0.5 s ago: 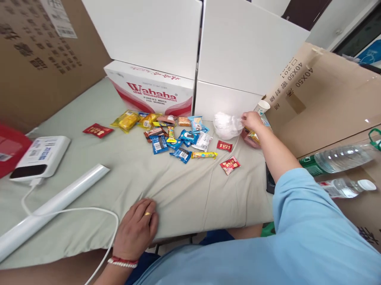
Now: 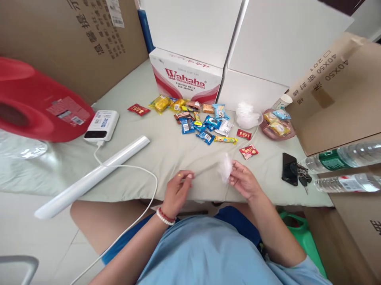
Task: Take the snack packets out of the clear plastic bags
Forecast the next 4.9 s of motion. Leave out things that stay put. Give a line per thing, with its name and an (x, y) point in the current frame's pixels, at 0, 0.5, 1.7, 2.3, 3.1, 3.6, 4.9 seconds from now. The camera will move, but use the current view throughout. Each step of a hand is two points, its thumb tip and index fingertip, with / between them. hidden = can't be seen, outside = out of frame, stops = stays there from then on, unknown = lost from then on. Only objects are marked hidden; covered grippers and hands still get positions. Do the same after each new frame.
clear plastic bag: (225, 168) (206, 173) (204, 190) (211, 185) (212, 183) (210, 184) (201, 168)
left hand: (192, 175)/(195, 175) (187, 178)/(184, 182) (184, 178)/(182, 181) (196, 188)/(190, 179) (211, 191)/(206, 191) (188, 179)/(188, 183) (205, 183)/(200, 177)
right hand: (229, 168)/(229, 166) (221, 180)/(224, 180) (218, 179)/(218, 181) (223, 177)/(223, 177) (227, 183)/(222, 178) (228, 180)/(228, 181) (211, 193)/(199, 191)

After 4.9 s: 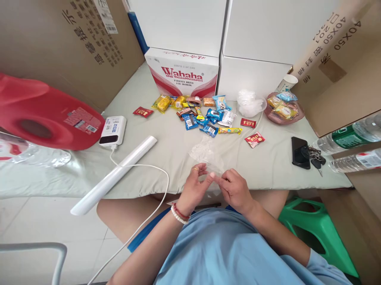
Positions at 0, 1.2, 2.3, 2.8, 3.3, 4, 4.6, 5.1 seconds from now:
clear plastic bag: (207, 158) (212, 159) (207, 162) (208, 167) stops
white and brown snack packet: (227, 119) (227, 119) (227, 119) (223, 116) (209, 126) (191, 153) (178, 154) (178, 154)
light blue snack packet: (220, 103) (220, 103) (220, 103) (220, 103) (220, 103) (220, 103) (221, 103) (202, 150)
left hand: (212, 172)/(207, 168) (190, 169)/(195, 170) (187, 158)/(186, 146) (189, 158)/(184, 146) (187, 158)/(185, 146) (185, 157)/(186, 145) stops
right hand: (219, 181)/(208, 180) (233, 147)/(237, 144) (225, 144)/(226, 146) (225, 117)/(231, 116) (217, 133)/(216, 127) (206, 151)/(198, 149) (228, 113)/(228, 114) (211, 147)/(215, 149)

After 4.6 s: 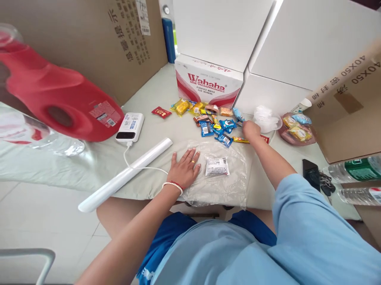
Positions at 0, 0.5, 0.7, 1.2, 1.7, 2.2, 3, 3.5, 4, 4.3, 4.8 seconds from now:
clear plastic bag: (217, 175) (217, 175) (217, 175) (217, 175) (217, 175) (217, 175) (212, 163) (209, 160) (212, 163) stops
light blue snack packet: (238, 116) (220, 160) (219, 163) (214, 163) (215, 162) (217, 165) (217, 165) (217, 165) (221, 165) (220, 165) (210, 164)
left hand: (199, 164)/(200, 152) (199, 163)/(201, 152) (199, 163)/(201, 152) (200, 163)/(201, 151) (199, 164)/(201, 152) (195, 168)/(198, 154) (190, 177)/(189, 177) (190, 149)/(187, 145) (214, 164)/(218, 160) (215, 163)/(216, 162) (209, 164)/(206, 163)
right hand: (245, 126)/(243, 127) (230, 160)/(232, 162) (227, 163)/(230, 160) (216, 172)/(210, 153) (216, 172)/(212, 155) (233, 189)/(228, 174) (243, 187)/(239, 188) (239, 159)/(236, 159) (217, 148)/(214, 140) (215, 145)/(215, 145) (217, 166)/(210, 166)

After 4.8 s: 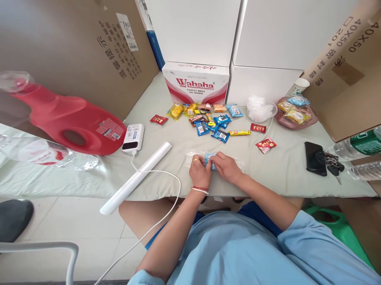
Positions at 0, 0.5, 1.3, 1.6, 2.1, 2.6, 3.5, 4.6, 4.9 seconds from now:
clear plastic bag: (214, 162) (215, 164) (222, 160) (218, 161) (207, 159) (224, 162) (287, 103) (293, 105) (293, 105)
white and brown snack packet: hidden hidden hidden hidden hidden (222, 161) (285, 104) hidden hidden
light blue snack packet: (209, 161) (208, 163) (215, 160) (215, 160) (207, 159) (224, 164) (288, 105) (292, 105) (292, 105)
clear plastic bag: hidden hidden hidden hidden hidden hidden hidden (255, 105) (270, 87)
crumpled clear plastic bag: hidden hidden hidden hidden hidden hidden hidden (257, 105) (271, 88)
left hand: (208, 161)/(205, 161) (195, 149)/(191, 151) (219, 171)/(218, 156) (217, 171)/(218, 157) (198, 161)/(198, 158) (233, 182)/(237, 173) (198, 178)/(202, 176) stops
right hand: (215, 162)/(208, 162) (213, 166)/(207, 170) (231, 151)/(229, 147) (232, 158)/(231, 157) (210, 153)/(207, 155) (231, 162)/(228, 158) (294, 98)/(292, 100) (260, 103)/(259, 102) (273, 90)/(274, 91)

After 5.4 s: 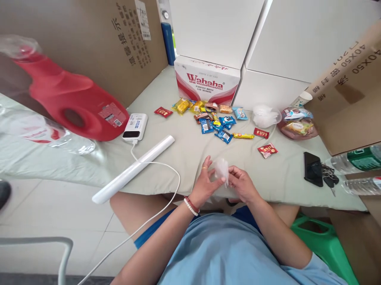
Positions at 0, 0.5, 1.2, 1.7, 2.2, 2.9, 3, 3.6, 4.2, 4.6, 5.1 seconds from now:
clear plastic bag: (220, 169) (187, 187) (197, 188) (202, 192) (210, 189) (216, 184) (216, 185) (214, 190) (208, 188) (200, 182) (199, 182)
crumpled clear plastic bag: (223, 170) (249, 137) (263, 112) stops
left hand: (222, 176)/(210, 158) (196, 188)/(195, 179) (195, 187)/(187, 186) (197, 187)/(196, 186) (209, 191)/(205, 190) (202, 186)/(199, 189) (202, 187)/(200, 189) (204, 183)/(202, 182) (196, 175)/(198, 182) (190, 172)/(189, 180) (194, 170)/(193, 176)
right hand: (226, 172)/(227, 174) (252, 138)/(254, 141) (267, 117)/(264, 115) (206, 185)/(200, 187) (214, 185)/(209, 189) (233, 170)/(228, 166) (227, 174)/(224, 171) (223, 182)/(224, 180) (223, 188)/(221, 172) (215, 184)/(208, 185) (205, 188)/(199, 188)

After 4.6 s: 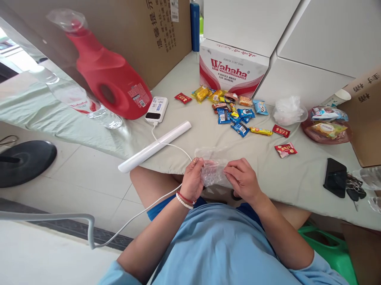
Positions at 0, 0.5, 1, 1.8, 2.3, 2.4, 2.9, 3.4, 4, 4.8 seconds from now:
clear plastic bag: (213, 169) (212, 169) (214, 157) (216, 160) (222, 162) (221, 161) (222, 161) (226, 164) (234, 175) (232, 180)
left hand: (205, 158)/(203, 166) (209, 156)/(207, 163) (194, 148)/(199, 149) (202, 150)/(208, 144) (208, 155)/(215, 154) (212, 161)/(213, 160) (216, 169)/(215, 170) (204, 157)/(208, 166) (216, 169)/(211, 172) (223, 158)/(222, 157)
right hand: (227, 174)/(220, 174) (217, 176)/(211, 175) (250, 187)/(245, 186) (224, 171)/(220, 171) (218, 171)/(215, 173) (218, 171)/(216, 174) (218, 174)/(216, 176) (222, 177)/(219, 180) (233, 155)/(232, 154) (227, 155)/(224, 157)

